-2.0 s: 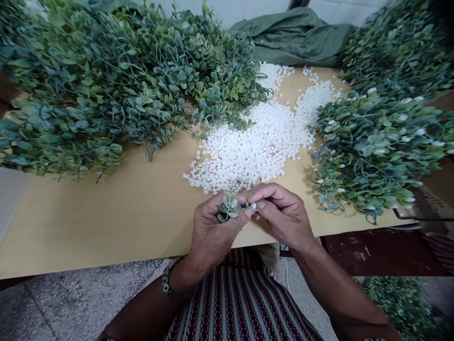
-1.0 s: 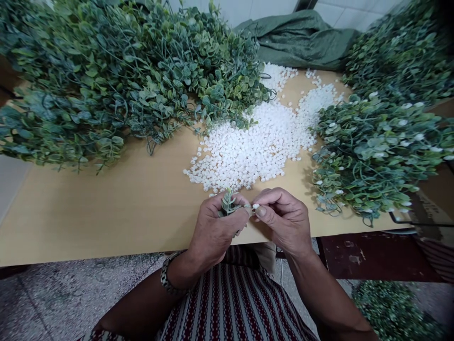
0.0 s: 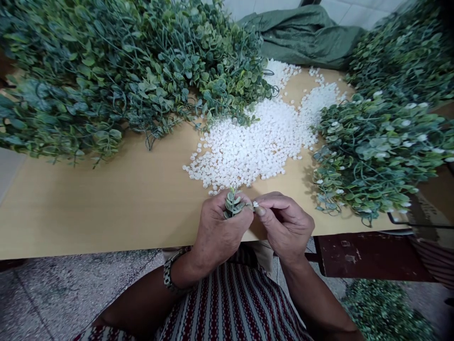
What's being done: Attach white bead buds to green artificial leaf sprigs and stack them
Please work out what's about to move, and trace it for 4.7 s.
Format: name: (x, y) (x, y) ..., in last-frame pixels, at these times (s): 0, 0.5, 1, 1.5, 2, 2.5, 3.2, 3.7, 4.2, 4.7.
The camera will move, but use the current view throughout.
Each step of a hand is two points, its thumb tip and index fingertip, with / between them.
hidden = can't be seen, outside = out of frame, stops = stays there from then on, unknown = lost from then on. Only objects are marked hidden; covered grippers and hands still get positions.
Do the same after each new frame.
green artificial leaf sprig: (233, 204) (234, 205) (235, 203) (245, 209) (234, 205) (218, 198) (235, 205) (234, 205) (234, 207) (237, 210)
white bead bud: (255, 205) (253, 204) (255, 203) (254, 205) (253, 207) (236, 194) (252, 207) (251, 207) (250, 207) (249, 210)
left hand: (250, 208)/(249, 214) (250, 205)/(247, 218) (255, 205)/(253, 212) (261, 216)/(254, 215) (238, 199)/(236, 203) (228, 194)/(223, 199) (243, 202)/(245, 205) stops
right hand: (256, 208)/(257, 207) (257, 216)/(252, 207) (261, 211)/(258, 197) (257, 199)/(254, 202) (265, 190)/(258, 190) (252, 187)/(249, 192) (254, 196)/(250, 199) (254, 198)/(252, 198) (252, 202)/(251, 201) (251, 204)/(249, 203)

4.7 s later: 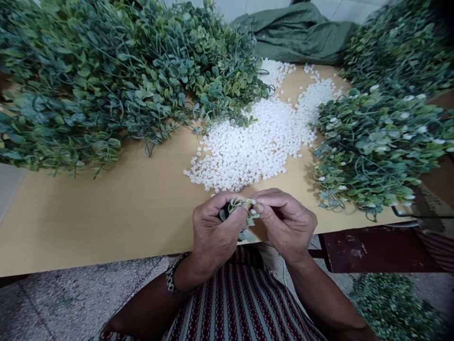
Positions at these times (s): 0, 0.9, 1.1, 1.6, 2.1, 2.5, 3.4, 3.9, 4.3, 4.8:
green artificial leaf sprig: (240, 213) (246, 219) (253, 222) (261, 233) (260, 230) (252, 220) (251, 220) (259, 225) (269, 231) (279, 236)
white bead bud: hidden hidden hidden hidden hidden hidden hidden (269, 211) (280, 217) (288, 224)
left hand: (245, 203)/(248, 210) (248, 206)/(250, 211) (254, 213)/(251, 223) (258, 222)/(264, 234) (255, 215)/(259, 231) (248, 206)/(254, 212) (246, 207)/(250, 215) (255, 212)/(263, 219) (262, 215)/(271, 224) (268, 218)/(279, 230)
right hand: (254, 206)/(253, 205) (258, 205)/(255, 202) (261, 207)/(256, 205) (267, 218)/(268, 225) (270, 198)/(266, 203) (261, 178)/(254, 182) (261, 187)/(253, 188) (269, 210)/(269, 210) (278, 215)/(281, 215) (289, 222)/(288, 221)

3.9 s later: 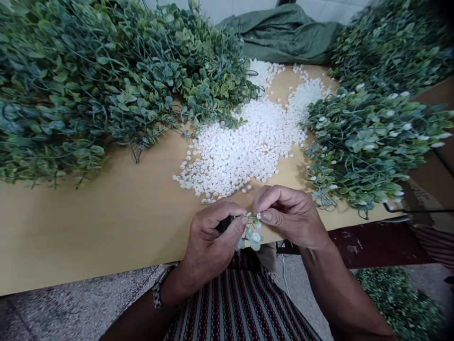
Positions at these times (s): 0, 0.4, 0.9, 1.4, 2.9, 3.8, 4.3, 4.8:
green artificial leaf sprig: (249, 231) (260, 238) (270, 242) (272, 244) (363, 192) hidden hidden hidden
white bead bud: (259, 216) (269, 223) (278, 230) (278, 229) hidden hidden hidden hidden
left hand: (245, 218)/(253, 225) (252, 221)/(261, 230) (258, 223)/(269, 236) (262, 226)/(271, 239) (293, 210)/(285, 171) (189, 210)/(199, 203) (185, 216)/(198, 209) (198, 205)/(207, 184)
right hand: (259, 215)/(259, 215) (268, 221)/(271, 221) (279, 228)/(278, 226) (279, 229)/(280, 225) (332, 202)/(377, 169) unknown

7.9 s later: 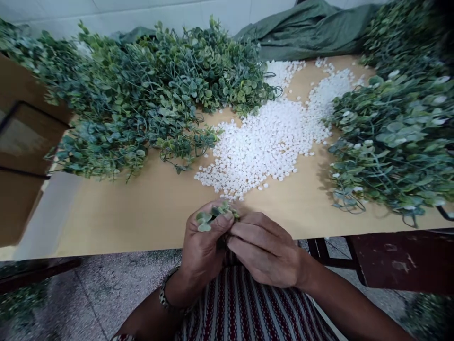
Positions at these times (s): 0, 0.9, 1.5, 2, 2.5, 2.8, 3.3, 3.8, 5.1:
green artificial leaf sprig: (219, 216) (219, 207) (232, 207) (236, 206) (239, 207) (240, 209) (235, 205) (239, 203) (263, 190)
white bead bud: hidden hidden (258, 204) (259, 202) (260, 202) (261, 204) (255, 203) (260, 206) (285, 198)
left hand: (238, 213)/(233, 215) (238, 203)/(232, 207) (255, 210)/(250, 213) (255, 207)/(251, 213) (255, 207)/(252, 213) (256, 207)/(254, 214) (257, 205)/(252, 202) (254, 202)/(249, 203) (282, 180)/(273, 190)
right hand: (238, 250)/(224, 248) (263, 188)/(265, 195) (258, 204)/(260, 207) (261, 203)/(262, 205) (262, 207)/(261, 206) (262, 212)/(260, 206) (274, 197)/(265, 190) (267, 186)/(264, 190) (283, 182)/(289, 182)

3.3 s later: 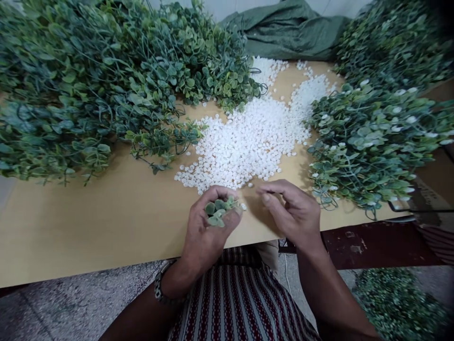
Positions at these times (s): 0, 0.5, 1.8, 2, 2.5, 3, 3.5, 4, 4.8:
green artificial leaf sprig: (221, 210) (226, 207) (252, 193) (252, 192) (248, 190) (244, 189) (245, 190) stops
white bead bud: (243, 207) (248, 209) (275, 202) (277, 199) (275, 196) (272, 197) (272, 198) (272, 199) (268, 201)
white bead bud: hidden hidden (274, 179) (274, 177) (270, 178) (266, 179) (266, 180) (267, 181) (261, 183)
left hand: (245, 209)/(240, 206) (242, 206)/(236, 207) (272, 183)/(262, 193) (273, 181)/(263, 191) (268, 182)/(262, 190) (259, 185)/(260, 190) (261, 186)/(261, 192) stops
right hand: (261, 199)/(253, 192) (254, 186)/(250, 191) (273, 185)/(280, 186) (274, 181)/(281, 183) (271, 182)/(274, 183) (267, 183)/(269, 182) (268, 184)/(270, 184) (270, 185)/(272, 186) (266, 194)/(261, 190)

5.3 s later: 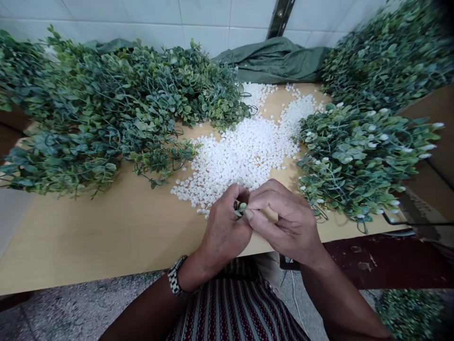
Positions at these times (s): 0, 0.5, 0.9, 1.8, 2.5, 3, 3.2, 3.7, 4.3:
green artificial leaf sprig: (240, 208) (245, 210) (246, 215) (233, 219) (240, 221) (243, 223) (242, 224) (243, 227) (245, 218)
white bead bud: hidden hidden hidden (255, 228) (267, 223) (269, 228) (268, 227) (270, 236) hidden
left hand: (251, 211)/(252, 208) (239, 221)/(248, 211) (254, 216)/(257, 216) (237, 198)/(230, 199) (243, 200)/(239, 203) (244, 203)/(246, 210) (242, 204)/(244, 211) (242, 205)/(245, 211) (247, 190)/(241, 195)
right hand: (249, 211)/(248, 221) (252, 210)/(251, 216) (263, 208)/(262, 213) (254, 184)/(250, 190) (247, 194)/(251, 195) (249, 195)/(253, 198) (248, 197)/(251, 199) (247, 202)/(246, 205) (247, 217)/(238, 185)

